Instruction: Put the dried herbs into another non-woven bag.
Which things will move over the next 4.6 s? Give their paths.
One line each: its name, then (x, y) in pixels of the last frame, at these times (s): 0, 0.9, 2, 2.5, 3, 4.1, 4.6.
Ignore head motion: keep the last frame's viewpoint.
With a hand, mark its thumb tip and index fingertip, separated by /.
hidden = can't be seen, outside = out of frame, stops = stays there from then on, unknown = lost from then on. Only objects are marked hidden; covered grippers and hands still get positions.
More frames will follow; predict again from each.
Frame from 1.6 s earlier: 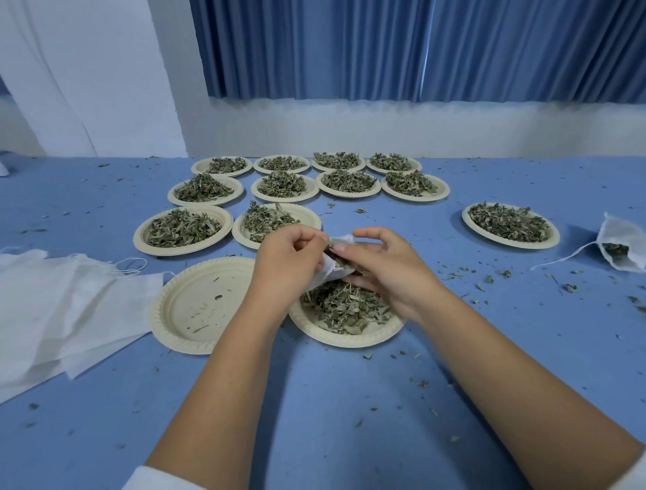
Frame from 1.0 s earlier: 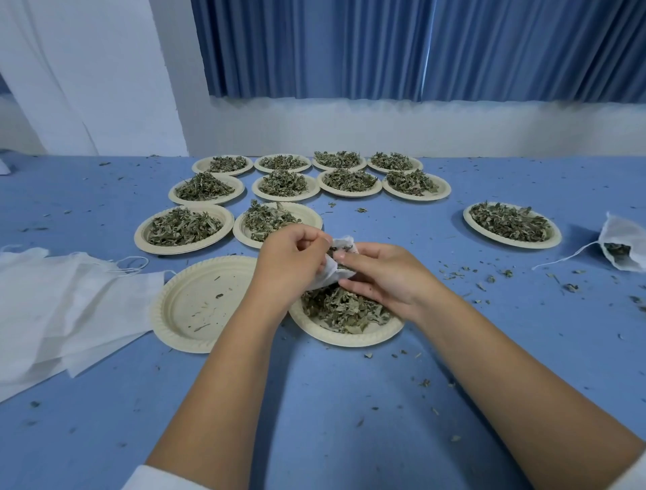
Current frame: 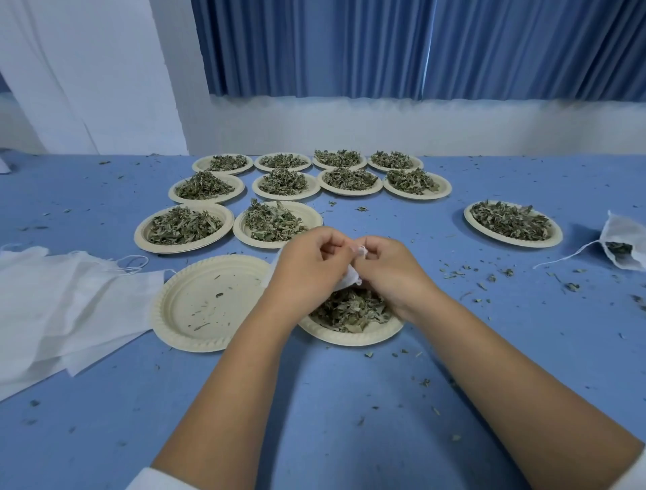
white non-woven drawstring bag: (347, 272) (322, 250) (322, 254) (324, 263) (321, 265) (325, 257) (335, 262)
clump of dried herbs: hidden (349, 281) (356, 230) (347, 234) (339, 253) (329, 248) hidden
left hand: (354, 243)/(357, 250) (302, 226)/(312, 226) (302, 230)/(315, 230) (319, 232)/(328, 236) (311, 230)/(322, 233) (313, 231)/(323, 235) (330, 238)/(339, 244)
right hand: (343, 258)/(339, 260) (328, 293)/(332, 267) (355, 226)/(355, 214) (344, 237)/(347, 221) (330, 259)/(326, 248) (345, 250)/(348, 254) (332, 254)/(349, 242)

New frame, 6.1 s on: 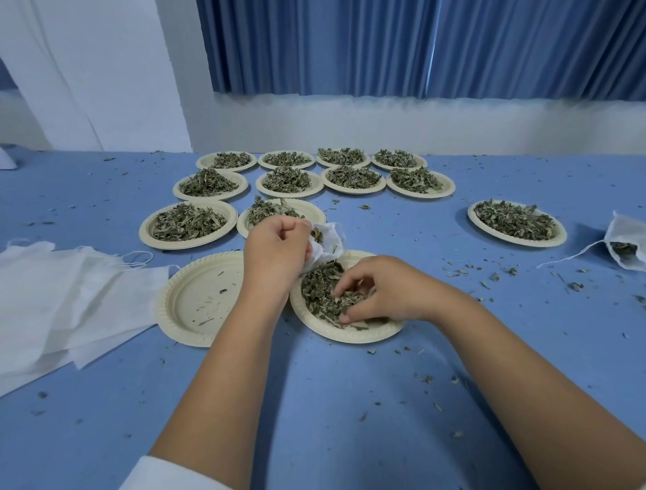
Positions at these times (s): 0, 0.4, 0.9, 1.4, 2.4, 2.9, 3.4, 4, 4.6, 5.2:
white non-woven drawstring bag: (323, 248) (321, 240) (333, 258) (329, 263) (264, 256) (262, 260) (331, 260) (348, 267) (325, 256) (343, 260)
clump of dried herbs: (349, 300) (354, 282) (363, 227) (349, 244) (353, 265) (347, 260) (347, 260) (354, 271) (343, 249) (353, 254)
left hand: (302, 222)/(313, 228) (298, 219)/(308, 222) (320, 232)/(329, 238) (323, 232)/(331, 243) (331, 243)/(339, 258) (329, 241)/(336, 256) (334, 237)/(340, 243) (347, 247)/(348, 255) (312, 226)/(319, 230) (338, 234)/(344, 239)
right hand: (335, 319)/(330, 298) (340, 285)/(337, 270) (357, 225)/(366, 201) (350, 252)/(345, 238) (346, 269)/(338, 261) (344, 249)/(336, 239) (340, 251)/(333, 253) (344, 256)/(351, 256) (354, 237)/(357, 245) (344, 246)/(357, 235)

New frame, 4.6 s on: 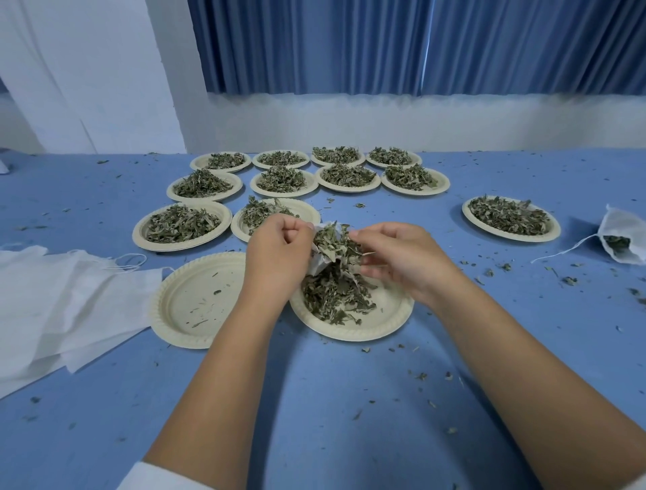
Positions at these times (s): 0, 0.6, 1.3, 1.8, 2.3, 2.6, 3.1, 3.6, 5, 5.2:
white non-woven drawstring bag: (318, 255) (336, 259) (332, 246) (343, 256) (342, 254) (283, 242) (293, 233) (308, 244) stops
left hand: (304, 225)/(312, 229) (331, 232)/(337, 238) (310, 222)/(319, 229) (336, 233)/(341, 238) (334, 227)/(341, 233) (358, 240)/(361, 247) (326, 221)/(334, 223) (281, 225)/(290, 229) (277, 229)/(283, 235) (281, 229)/(286, 235)
right hand: (347, 236)/(351, 243) (337, 245)/(349, 233) (352, 227)/(349, 218) (340, 255)/(347, 245) (345, 258)/(340, 244) (348, 258)/(340, 256) (335, 234)/(322, 232) (337, 235)/(327, 239) (362, 231)/(361, 235) (342, 248)/(341, 247)

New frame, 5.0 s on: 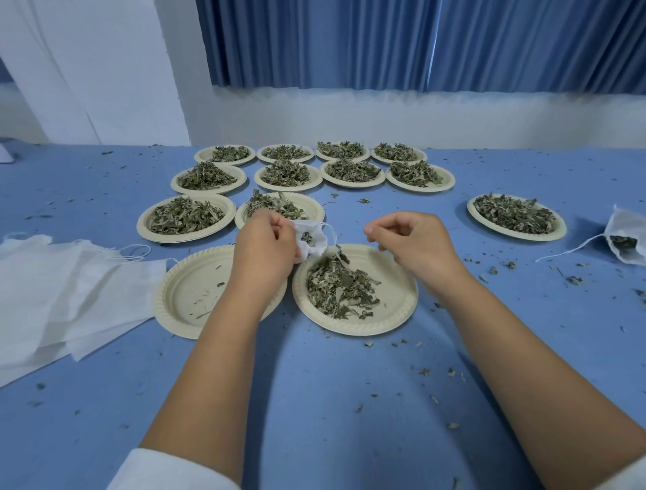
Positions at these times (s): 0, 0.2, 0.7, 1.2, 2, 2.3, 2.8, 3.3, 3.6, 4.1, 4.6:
white non-woven drawstring bag: (311, 239) (313, 241) (295, 230) (294, 226) (305, 233) (292, 225) (294, 227) (309, 258) (314, 257) (302, 243) (311, 245)
left hand: (281, 222)/(287, 228) (286, 222)/(291, 228) (265, 221)/(275, 228) (268, 211)/(274, 220) (286, 214)/(293, 220) (264, 207)/(270, 211) (273, 211)/(278, 216) (313, 233)/(317, 239) (317, 231)/(321, 236) (291, 213)/(296, 216) (299, 222)/(303, 228)
right hand: (367, 226)/(366, 230) (347, 243)/(345, 241) (345, 250)/(344, 259) (326, 297)/(325, 260) (311, 237)/(315, 247) (313, 231)/(313, 240) (299, 254)/(294, 268) (323, 226)/(304, 215) (315, 221)/(291, 200) (329, 238)/(330, 241) (323, 303)/(313, 283)

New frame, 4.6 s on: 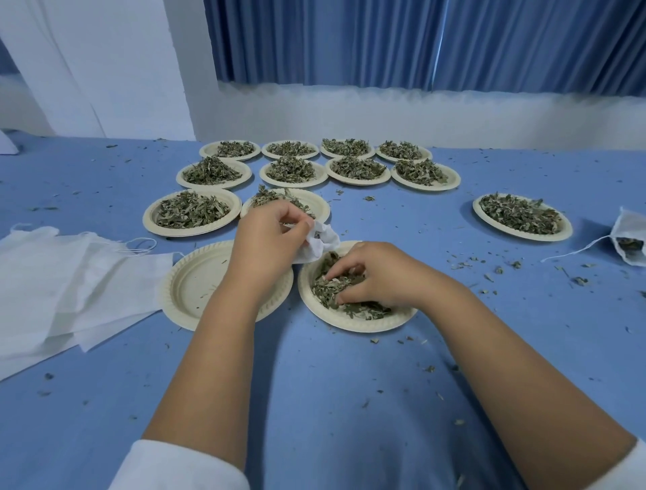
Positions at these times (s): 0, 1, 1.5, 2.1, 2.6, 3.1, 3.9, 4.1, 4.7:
white non-woven drawstring bag: (318, 241) (322, 252) (328, 259) (323, 252) (328, 254) (331, 252) (328, 249) (336, 249) (337, 242)
clump of dried herbs: (343, 282) (345, 255) (352, 254) (341, 254) (344, 256) (356, 246) (336, 247) (342, 248) (342, 243)
left hand: (307, 218)/(311, 224) (321, 226)/(324, 231) (334, 232)/(337, 237) (324, 223)/(325, 229) (333, 223)/(333, 228) (342, 234)/(343, 237) (327, 217)/(328, 220) (334, 222)/(335, 227) (328, 218)/(330, 224)
right hand: (329, 299)/(319, 279) (336, 257)/(339, 250) (339, 258)/(330, 252) (338, 240)/(331, 236) (333, 245)/(325, 247) (343, 252)/(342, 247) (333, 240)/(328, 243) (336, 244)/(339, 245) (341, 236)/(339, 240)

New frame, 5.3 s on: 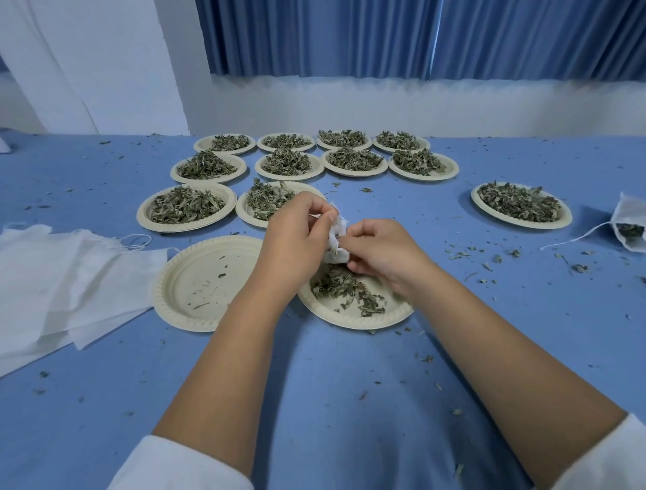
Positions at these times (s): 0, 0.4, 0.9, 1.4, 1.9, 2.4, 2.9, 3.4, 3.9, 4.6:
white non-woven drawstring bag: (335, 240) (334, 243) (337, 239) (326, 237) (321, 234) (322, 227) stops
left hand: (329, 209)/(332, 213) (328, 213)/(331, 217) (330, 221)/(329, 220) (321, 216)/(329, 220) (311, 213)/(321, 217) (309, 212)/(317, 213) (310, 211)/(320, 214) (294, 206)/(304, 204) (296, 207)/(305, 206) (299, 209)/(306, 208)
right hand: (333, 240)/(340, 242) (331, 229)/(340, 245) (359, 223)/(357, 223) (330, 238)/(338, 237) (316, 251)/(323, 240) (330, 229)/(326, 214) (334, 227)/(319, 223) (347, 226)/(345, 235) (327, 270)/(327, 279) (343, 311)/(316, 261)

